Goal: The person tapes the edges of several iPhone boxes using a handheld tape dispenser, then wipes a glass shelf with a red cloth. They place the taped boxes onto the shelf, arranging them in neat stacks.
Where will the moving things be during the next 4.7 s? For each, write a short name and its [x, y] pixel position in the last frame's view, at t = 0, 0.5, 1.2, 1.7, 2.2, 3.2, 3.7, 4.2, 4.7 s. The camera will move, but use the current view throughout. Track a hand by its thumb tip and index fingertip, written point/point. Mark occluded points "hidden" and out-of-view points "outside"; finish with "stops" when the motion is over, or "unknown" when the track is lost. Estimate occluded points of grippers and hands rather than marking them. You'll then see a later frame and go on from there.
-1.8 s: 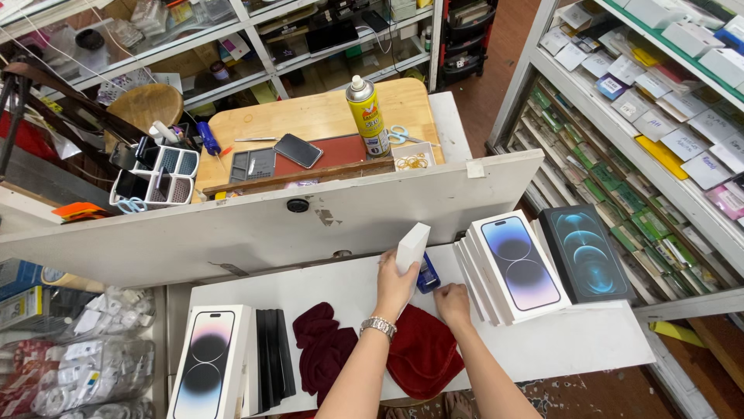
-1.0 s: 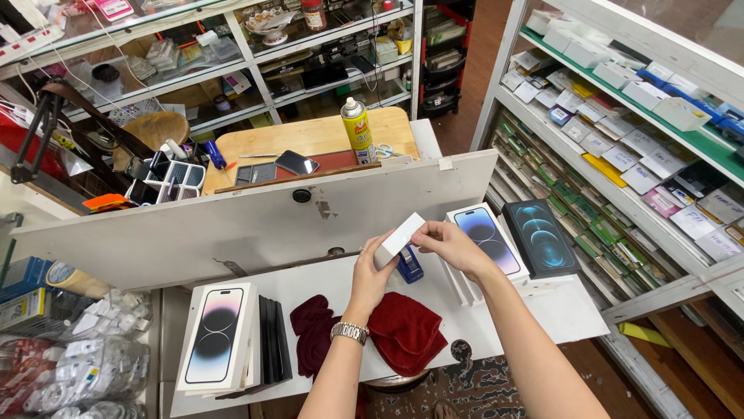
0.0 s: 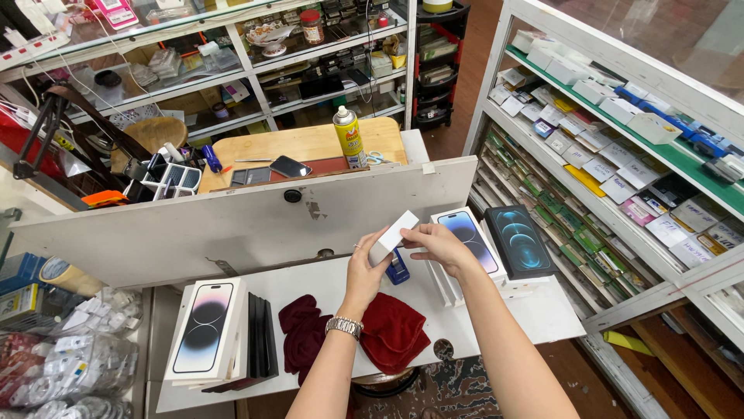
white iPhone box with silver phone picture: [394, 236] [394, 233] [377, 266] [334, 287] [346, 288] stops
left hand: [393, 256]/[389, 227] [397, 247]/[390, 235] [356, 251]/[336, 244] [312, 281]/[320, 282] [309, 334]/[308, 320] [398, 286]/[373, 243] [396, 280]/[373, 244] [398, 279]/[374, 244] [394, 312]/[384, 300]
right hand: [403, 231]/[402, 240] [404, 225]/[403, 232] [382, 261]/[385, 253] [348, 289]/[348, 291] [360, 298]/[360, 293] [399, 268]/[404, 272] [402, 274]/[407, 280] [406, 281]/[409, 285] [398, 314]/[402, 295]

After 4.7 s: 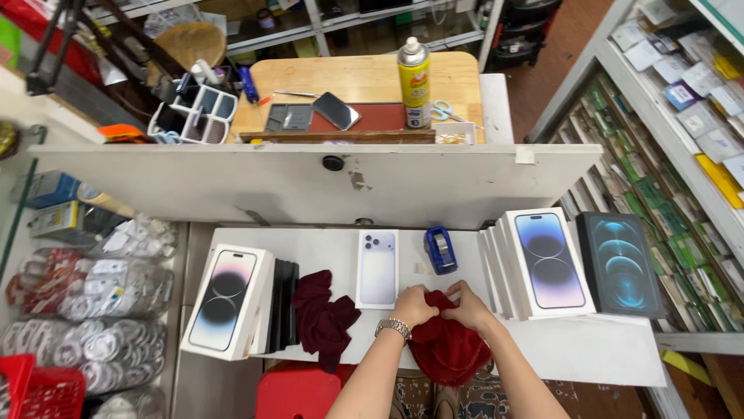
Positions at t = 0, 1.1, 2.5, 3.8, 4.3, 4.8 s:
white iPhone box with pink-black screen picture: [224, 300] [267, 275] [409, 261] [421, 340] [417, 369] [384, 298]
red cloth: [448, 340] [313, 328] stops
left hand: [437, 311]/[428, 292] [301, 288]/[233, 246] [410, 267]/[399, 242] [413, 273]/[396, 247] [403, 271]/[393, 251] [387, 270]/[357, 261]
right hand: [442, 314]/[449, 290] [309, 275]/[333, 245] [423, 250]/[435, 223] [431, 243]/[435, 228] [404, 262]/[398, 245] [384, 291]/[394, 260]

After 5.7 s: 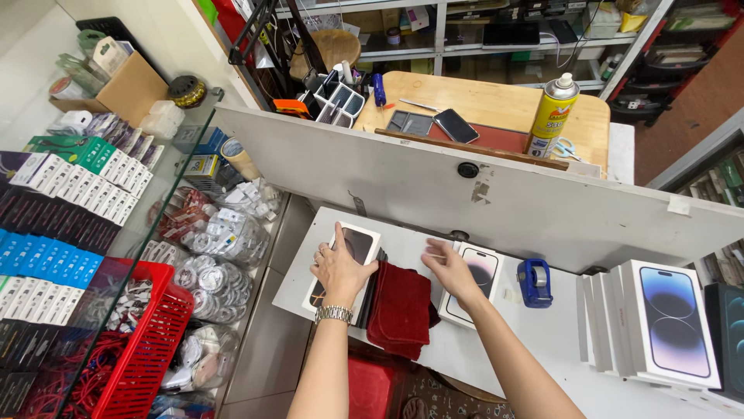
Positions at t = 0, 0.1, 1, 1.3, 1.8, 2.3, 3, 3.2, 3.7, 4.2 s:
white iPhone box with bronze phone picture: [346, 261] [376, 269] [503, 273] [497, 268] [489, 263] [486, 263] [491, 263] [499, 264] [546, 269] [561, 296]
left hand: [379, 265]/[335, 222] [399, 253]/[356, 223] [495, 253]/[486, 246] [490, 249]/[481, 243] [484, 246]/[477, 241] [484, 246]/[476, 240] [484, 245]/[476, 240] [490, 248]/[483, 241] [530, 277]/[520, 263] [540, 298]/[535, 264]
right hand: [424, 259]/[430, 242] [418, 256]/[413, 243] [527, 288]/[532, 292] [523, 286]/[526, 293] [529, 292]/[531, 300] [533, 298]/[534, 299] [530, 308]/[533, 302] [535, 303]/[534, 306] [556, 257]/[545, 263] [565, 280]/[556, 282]

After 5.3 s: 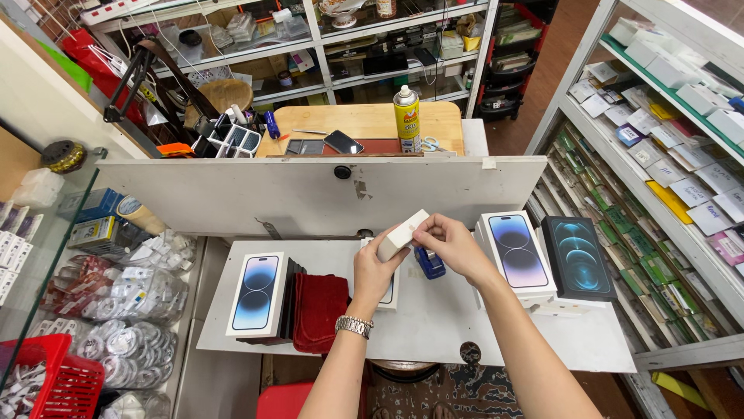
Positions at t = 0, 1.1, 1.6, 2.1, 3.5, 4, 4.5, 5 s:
white iPhone box with bronze phone picture: [402, 236] [406, 256] [407, 264] [379, 256] [370, 261] stops
white iPhone box with blue screen picture: [257, 293] [257, 293] [257, 293] [257, 293] [309, 254] [386, 260] stops
left hand: [409, 249]/[400, 226] [409, 246]/[402, 239] [401, 245]/[398, 235] [384, 238]/[384, 237] [311, 245]/[287, 230] [383, 238]/[379, 235] [386, 235]/[382, 234] [389, 235]/[385, 232]
right hand: [417, 234]/[418, 237] [410, 218]/[416, 205] [404, 228]/[410, 207] [389, 263]/[388, 246] [320, 240]/[316, 233] [438, 258]/[441, 257] [437, 262]/[442, 272] [432, 266]/[439, 274]

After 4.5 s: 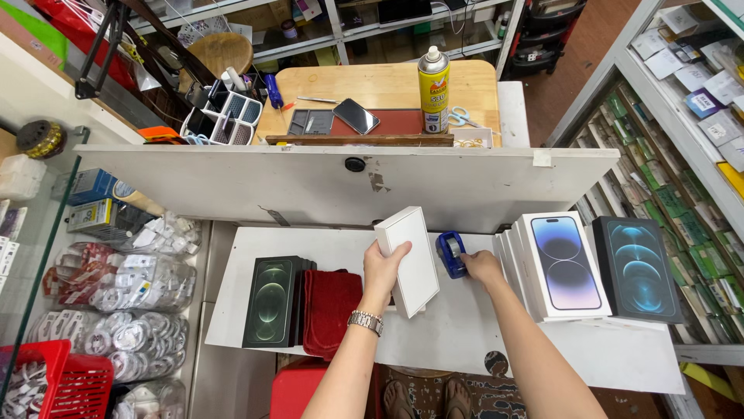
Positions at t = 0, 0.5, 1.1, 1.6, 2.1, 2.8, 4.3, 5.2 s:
white iPhone box with blue screen picture: [409, 261] [410, 260] [409, 257] [409, 260] [413, 262] [447, 251] [463, 277] [465, 332]
blue tape dispenser: [452, 255] [447, 256] [448, 256] [448, 255] [448, 256] [455, 271] stops
left hand: [408, 244]/[403, 239] [412, 243]/[406, 236] [409, 241]/[404, 236] [410, 243]/[404, 238] [411, 245]/[405, 241] [446, 258]/[440, 245] [463, 281]/[456, 252] [451, 281]/[449, 269]
right hand: [462, 255]/[466, 265] [455, 261]/[463, 268] [461, 262]/[465, 265] [464, 272]/[464, 271] [463, 273]/[462, 272] [465, 236]/[463, 235] [492, 243]/[495, 241] [453, 255]/[457, 238]

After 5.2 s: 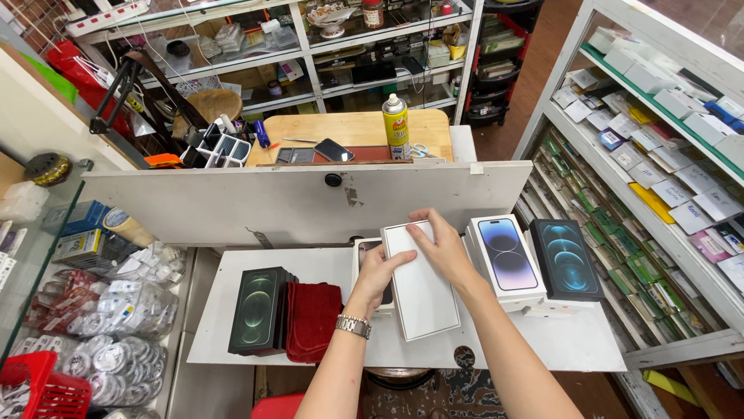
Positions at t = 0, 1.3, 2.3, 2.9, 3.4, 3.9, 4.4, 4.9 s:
white iPhone box with blue screen picture: [421, 280] [376, 261] [379, 223] stops
black iPhone box with green phone picture: [256, 310] [256, 310] [348, 225] [376, 264] [366, 268] [356, 227] [380, 264] [382, 261]
left hand: [412, 254]/[412, 250] [320, 267]/[289, 253] [366, 249]/[323, 213] [368, 241]/[367, 239] [343, 246]/[350, 247] [360, 239]/[350, 223] [373, 293]/[383, 266] [378, 288]/[383, 261]
right hand: [411, 227]/[415, 218] [387, 269]/[403, 237] [340, 251]/[353, 222] [432, 266]/[432, 268] [424, 270]/[431, 274] [427, 268]/[434, 274] stops

